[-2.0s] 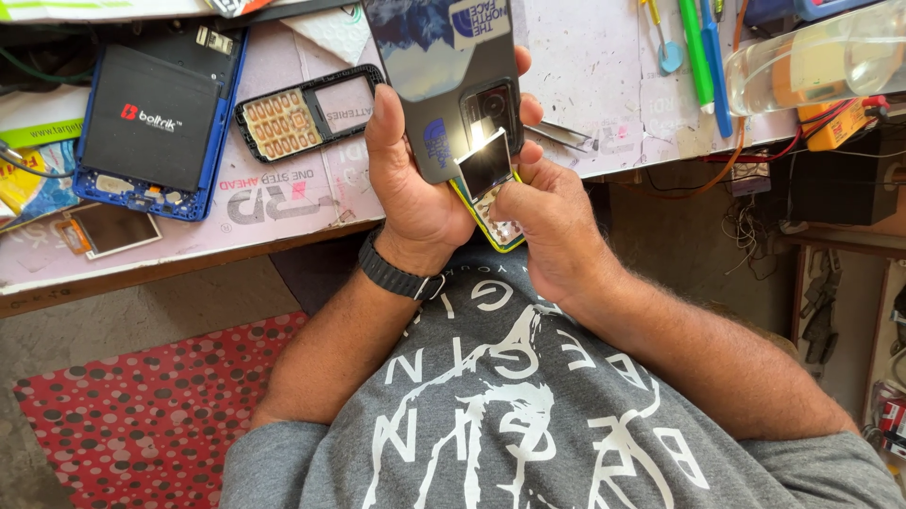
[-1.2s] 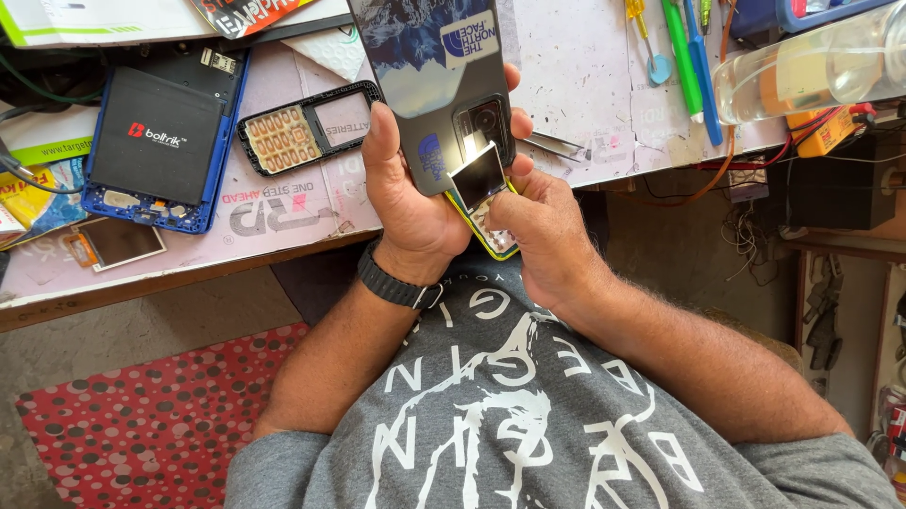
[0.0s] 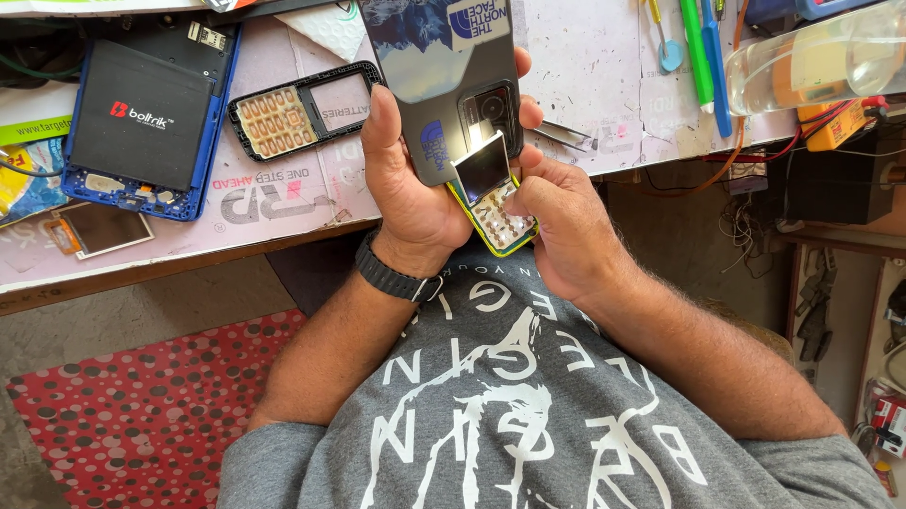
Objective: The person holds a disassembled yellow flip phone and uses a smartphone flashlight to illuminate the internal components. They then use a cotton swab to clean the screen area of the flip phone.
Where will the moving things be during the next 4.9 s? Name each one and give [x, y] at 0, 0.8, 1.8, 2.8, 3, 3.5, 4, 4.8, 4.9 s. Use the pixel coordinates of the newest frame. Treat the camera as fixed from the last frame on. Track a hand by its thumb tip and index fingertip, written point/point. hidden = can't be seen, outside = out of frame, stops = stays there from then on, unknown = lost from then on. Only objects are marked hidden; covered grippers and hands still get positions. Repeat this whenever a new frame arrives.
smartphone with mountain-print case: [446, 73] [441, 64] [432, 61] [437, 68] stops
right hand: [511, 204]/[482, 166] [500, 202]/[476, 167] [521, 202]/[495, 192] [510, 211]/[478, 175] [509, 208]/[481, 181] [512, 210]/[482, 181] [509, 209]/[475, 177] [498, 204]/[467, 175] [496, 206]/[465, 175]

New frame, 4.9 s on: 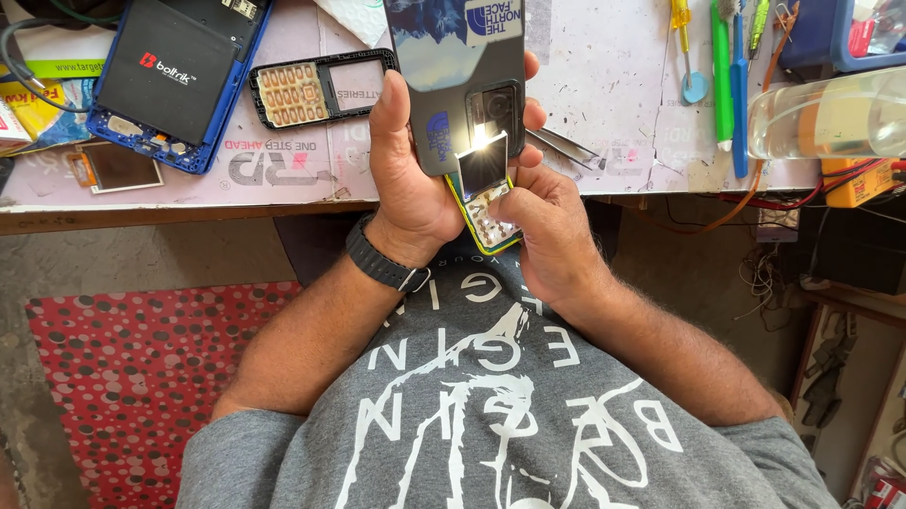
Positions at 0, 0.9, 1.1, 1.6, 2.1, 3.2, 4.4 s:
smartphone with mountain-print case: [459, 68] [453, 57] [451, 60] [455, 71] [454, 65] [445, 53] [442, 46]
right hand: [499, 209]/[473, 175] [513, 208]/[484, 171] [519, 206]/[489, 182] [508, 204]/[485, 179] [508, 206]/[482, 169] [501, 230]/[483, 191] [494, 227]/[479, 188]

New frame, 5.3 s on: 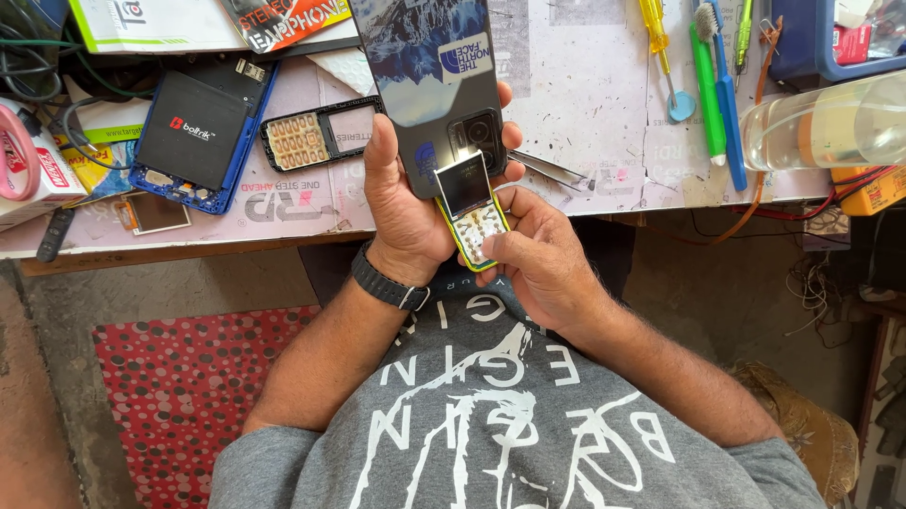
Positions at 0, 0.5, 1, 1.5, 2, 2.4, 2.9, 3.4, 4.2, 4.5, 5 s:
smartphone with mountain-print case: [432, 88] [424, 82] [419, 73] [418, 79] [409, 87] [434, 94] [426, 94] [410, 79] [423, 45] [451, 68] [536, 199]
yellow disassembled keypad phone: [471, 213] [479, 214] [483, 220] [487, 214] [495, 229] [523, 234] [529, 238] [536, 231] [694, 174] [692, 156] [644, 166]
left hand: [367, 125]/[479, 90] [362, 122]/[471, 85] [358, 123]/[469, 84] [356, 119]/[460, 83] [342, 128]/[447, 84] [360, 129]/[471, 85] [359, 151]/[473, 92] [330, 120]/[444, 64] [384, 95]/[426, 49] [415, 134]/[436, 82] [481, 268]/[506, 185]
right hand: [487, 241]/[478, 211] [487, 241]/[478, 216] [463, 238]/[483, 189] [464, 251]/[507, 182] [480, 266]/[497, 197] [497, 264]/[512, 197] [502, 268]/[506, 204] [506, 268]/[515, 203] [608, 202]/[638, 147] [610, 185]/[638, 138] [640, 200]/[663, 137]

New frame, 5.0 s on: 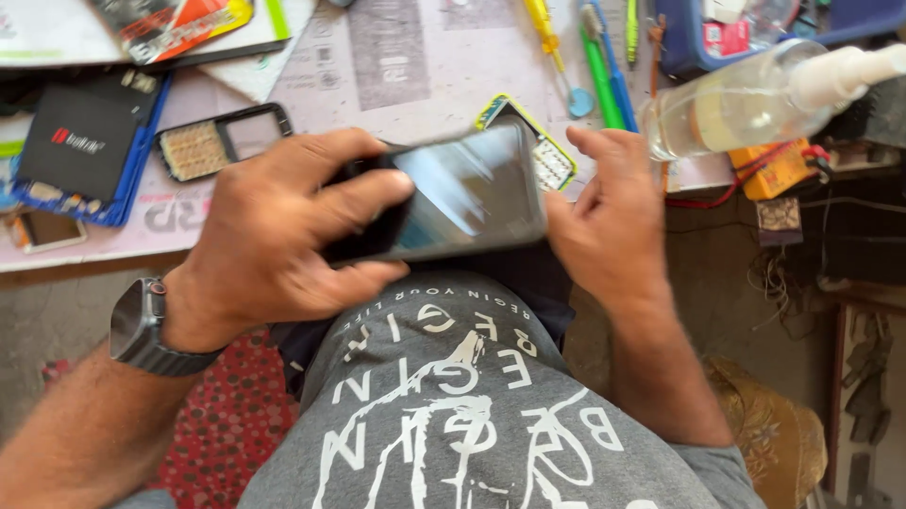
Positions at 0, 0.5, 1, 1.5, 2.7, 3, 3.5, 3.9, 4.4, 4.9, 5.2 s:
smartphone with mountain-print case: [432, 195] [424, 224] [355, 204] [394, 176] [390, 167] [405, 178] [396, 166] [392, 160] [388, 142] [467, 176] [783, 287]
left hand: [387, 268]/[395, 182] [397, 265]/[355, 115] [269, 188]/[380, 146] [295, 130]/[415, 114] [317, 127]/[432, 120] [328, 139]/[442, 131] [302, 121]/[436, 107] [294, 114]/[430, 104] [299, 104]/[426, 94] [459, 255]/[493, 131] [463, 275]/[495, 134]
right hand: [553, 196]/[571, 134] [447, 280]/[478, 155] [396, 310]/[412, 207] [383, 299]/[422, 154] [417, 254]/[437, 96] [404, 249]/[416, 99] [415, 267]/[431, 145] [397, 278]/[402, 157] [399, 269]/[468, 141] [447, 287]/[543, 178] [658, 293]/[807, 279]

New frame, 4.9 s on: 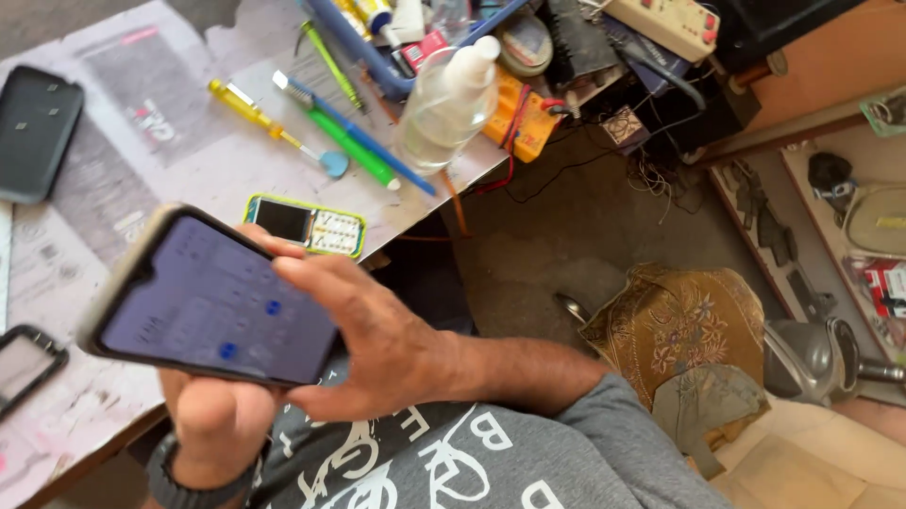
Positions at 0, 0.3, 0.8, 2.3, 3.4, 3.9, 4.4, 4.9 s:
smartphone with mountain-print case: [219, 301] [570, 228] [654, 125] [274, 304] hidden hidden hidden hidden
yellow disassembled keypad phone: [306, 228] [306, 228] [306, 228] [306, 228] [306, 228] [306, 228] [313, 221] [269, 235]
wooden drawer with metal handle: hidden hidden hidden [123, 436] [157, 464] [149, 433] hidden hidden
left hand: [192, 404]/[236, 243] [205, 421]/[230, 249] [164, 377]/[114, 323] [106, 429]/[134, 407] [198, 449]/[217, 427] [138, 396]/[143, 387] [225, 489]/[210, 485] [263, 263]/[241, 239]
right hand: [294, 389]/[293, 264] [495, 280]/[575, 217] [677, 217]/[602, 148] [349, 378]/[296, 247] [209, 410]/[186, 371] [293, 408]/[253, 382] [356, 256]/[336, 213] [302, 262]/[286, 209]

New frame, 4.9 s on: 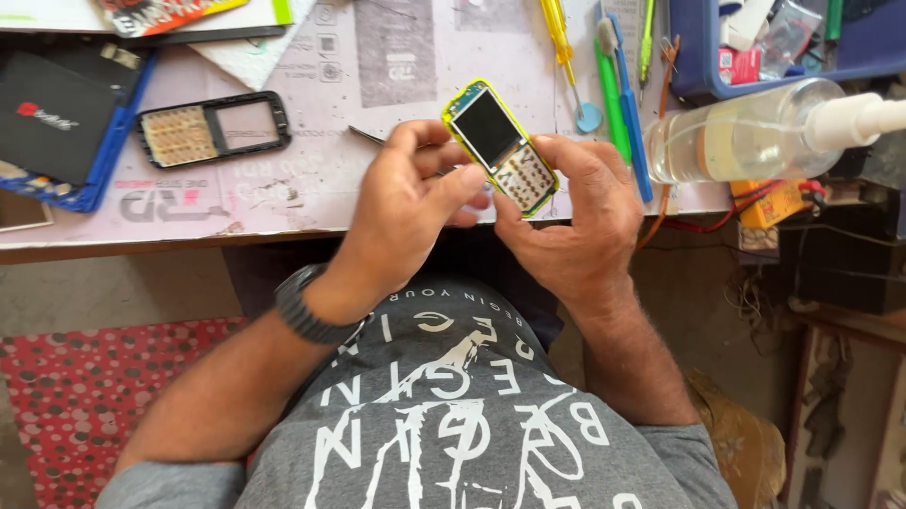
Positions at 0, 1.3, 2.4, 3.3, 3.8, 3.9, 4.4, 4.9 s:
yellow disassembled keypad phone: [500, 148] [416, 143] [425, 139] [432, 165] [436, 164] [438, 163] [442, 167] [447, 168]
left hand: [472, 170]/[456, 134] [418, 177]/[416, 105] [420, 173]/[432, 128] [417, 194]/[443, 138] [423, 189]/[447, 140] [426, 188]/[448, 139] [433, 184]/[458, 149] [431, 185]/[459, 150]
right hand: [501, 189]/[543, 136] [459, 178]/[449, 164] [483, 181]/[468, 163] [459, 193]/[473, 105] [460, 190]/[472, 110] [462, 188]/[475, 113] [480, 159]/[497, 123] [486, 147]/[508, 105]

